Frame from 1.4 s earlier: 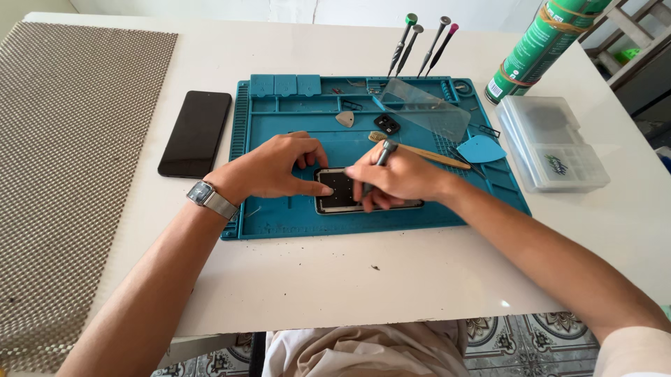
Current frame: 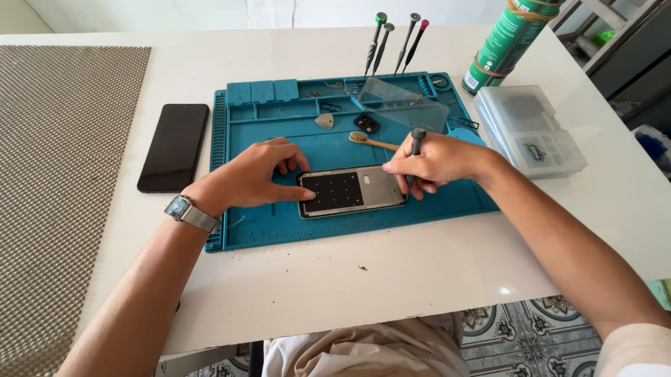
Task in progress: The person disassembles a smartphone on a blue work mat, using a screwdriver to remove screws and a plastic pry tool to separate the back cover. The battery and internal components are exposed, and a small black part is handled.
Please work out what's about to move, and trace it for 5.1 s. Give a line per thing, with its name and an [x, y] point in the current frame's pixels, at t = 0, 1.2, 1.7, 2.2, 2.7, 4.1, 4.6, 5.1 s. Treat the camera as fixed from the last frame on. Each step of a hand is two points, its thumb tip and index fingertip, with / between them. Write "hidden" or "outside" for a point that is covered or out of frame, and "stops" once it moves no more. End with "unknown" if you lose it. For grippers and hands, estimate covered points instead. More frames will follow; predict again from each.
dark gray precision screwdriver: [414, 151] [402, 141] [413, 145] [332, 175] [336, 175] [373, 170] [390, 167] [386, 166]
left hand: [312, 202]/[304, 176] [309, 205]/[305, 178] [309, 202]/[301, 174] [301, 235]/[294, 174] [302, 232]/[296, 175] [300, 230]/[298, 174] [321, 244]/[323, 195] [327, 248]/[322, 200]
right hand: [385, 167]/[409, 193] [378, 148]/[411, 166] [380, 152]/[388, 164] [315, 188]/[303, 179] [319, 186]/[306, 181] [352, 181]/[351, 178] [367, 176]/[364, 175] [362, 176]/[360, 175]

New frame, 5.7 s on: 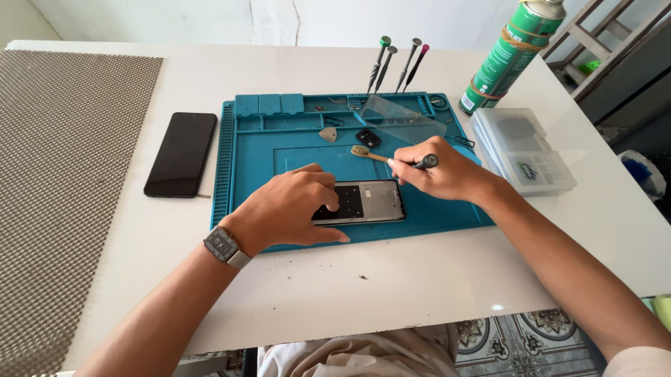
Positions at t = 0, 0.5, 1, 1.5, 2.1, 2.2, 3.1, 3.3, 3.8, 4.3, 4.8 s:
dark gray precision screwdriver: [416, 165] [429, 158] [426, 166] [427, 167] [428, 167] [429, 166] [430, 166] [430, 167] [422, 170] [433, 164] [430, 174]
left hand: [342, 244]/[326, 213] [345, 238]/[329, 213] [354, 235]/[333, 211] [352, 235]/[333, 212] [351, 235]/[332, 213] [351, 235]/[332, 213] [347, 231]/[331, 213] [348, 232]/[331, 213] [348, 229]/[332, 212] [348, 228]/[332, 211] [331, 232]/[340, 203]
right hand: [392, 164]/[403, 180] [405, 154]/[414, 175] [399, 160]/[401, 179] [399, 161]/[402, 181] [399, 162]/[404, 180] [401, 162]/[404, 180] [402, 162]/[406, 178] [400, 163]/[403, 178] [394, 166]/[414, 179] [405, 156]/[412, 178] [401, 169]/[423, 184]

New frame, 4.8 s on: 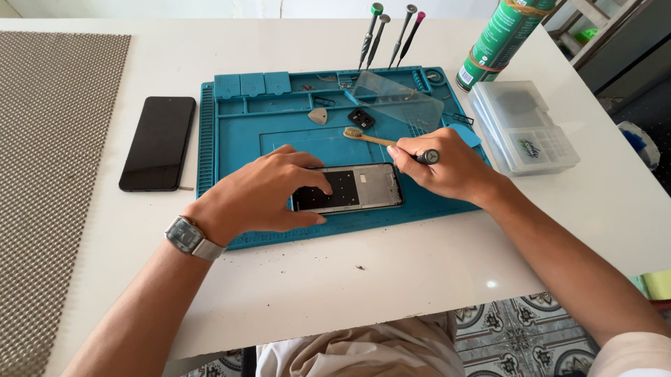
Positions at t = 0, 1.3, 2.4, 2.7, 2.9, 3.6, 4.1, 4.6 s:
dark gray precision screwdriver: [421, 158] [417, 167] [424, 152] [425, 153] [427, 152] [431, 147] [428, 182] [418, 185]
left hand: [318, 223]/[327, 191] [311, 222]/[311, 166] stops
right hand: [390, 153]/[414, 169] [389, 162]/[412, 184] [397, 147]/[404, 171] [397, 146]/[402, 171] [398, 146]/[404, 172] [406, 136]/[406, 164] [420, 171]/[399, 176] [415, 186]/[401, 190]

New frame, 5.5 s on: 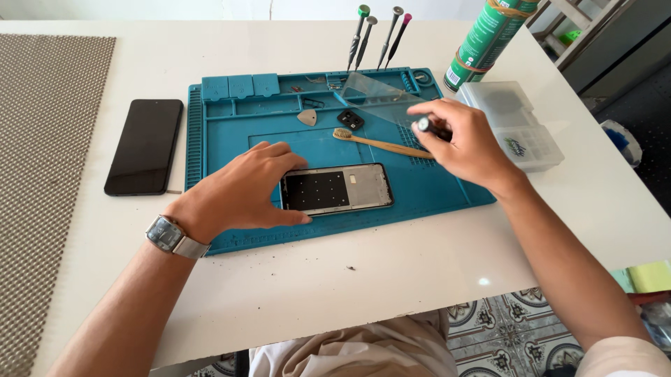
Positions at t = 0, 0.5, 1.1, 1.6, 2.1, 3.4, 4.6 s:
opened smartphone body with black and silver panel: [337, 188] [340, 188] [341, 191] [336, 191] [330, 190] [321, 189] [323, 189]
dark gray precision screwdriver: [431, 128] [419, 141] [413, 143] [386, 166] [375, 167] [356, 166] [341, 170]
left hand: [301, 226]/[304, 166] [307, 224]/[308, 169] [339, 243]/[336, 182] [313, 225]/[297, 170] [288, 236]/[281, 165] [286, 231]/[276, 171] [283, 229]/[274, 176]
right hand: [416, 131]/[412, 117] [409, 143]/[415, 152] [402, 147]/[398, 147] [380, 176]/[371, 163] [369, 175]/[361, 163] [349, 175]/[338, 162] [331, 185]/[323, 173]

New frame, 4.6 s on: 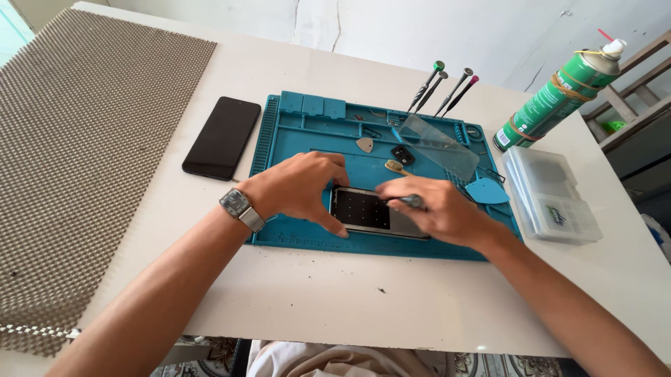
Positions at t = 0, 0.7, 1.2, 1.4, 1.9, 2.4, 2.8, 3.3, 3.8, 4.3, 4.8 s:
opened smartphone body with black and silver panel: [380, 213] [383, 214] [385, 214] [384, 214] [383, 214] [384, 215] [388, 214] [391, 215] [390, 216] [389, 218] [407, 174]
dark gray precision screwdriver: [403, 199] [403, 191] [448, 194] [446, 191] [390, 186] [447, 194] [459, 193] [471, 183] [437, 237] [414, 198] [460, 174]
left hand: [338, 240]/[336, 192] [341, 240]/[339, 193] [342, 241]/[342, 190] [342, 241]/[342, 190] [342, 242]/[344, 194] [342, 242]/[343, 193] [345, 242]/[345, 190] [348, 242]/[349, 190] [355, 243]/[355, 190] [354, 244]/[359, 192] [396, 205]/[384, 158]
right hand: [391, 210]/[385, 198] [390, 199]/[383, 193] [432, 200]/[424, 196] [435, 198]/[426, 198] [379, 196]/[372, 193] [434, 200]/[428, 196] [444, 198]/[437, 196] [459, 183]/[458, 192] [409, 247]/[414, 202] [406, 235]/[416, 210] [431, 189]/[425, 195]

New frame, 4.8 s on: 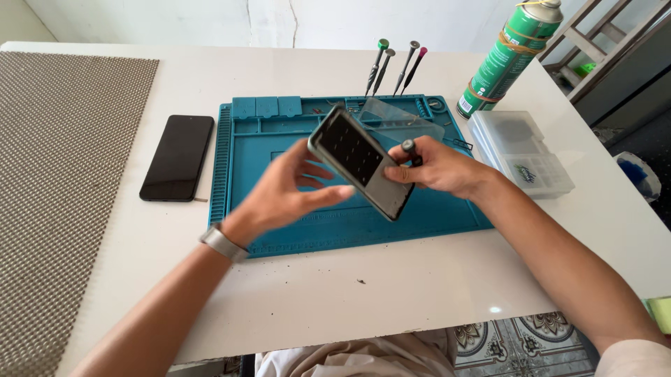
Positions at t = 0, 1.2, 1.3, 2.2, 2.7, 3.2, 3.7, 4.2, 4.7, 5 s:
opened smartphone body with black and silver panel: [362, 162] [334, 164] [335, 165] [332, 165] [333, 165] [334, 167] [330, 160] [336, 164] stops
dark gray precision screwdriver: [412, 153] [366, 170] [359, 161] [345, 143] [345, 145] [349, 144] [362, 206] [361, 214] [366, 205] [380, 200]
left hand: [346, 197]/[334, 151] [293, 139]/[342, 154] [296, 136]/[336, 155] [296, 140]/[343, 152] [297, 140]/[342, 152] [296, 140]/[327, 159] [295, 131]/[360, 166] [301, 133]/[360, 150] [306, 134]/[365, 153] [307, 135]/[364, 150]
right hand: [386, 173]/[385, 180] [340, 164]/[331, 156] [335, 156]/[324, 142] [332, 118]/[312, 130] [331, 120]/[312, 132] [334, 120]/[315, 135] [339, 188]/[330, 207] [334, 207]/[332, 223] [336, 204]/[340, 222] [352, 201]/[359, 216]

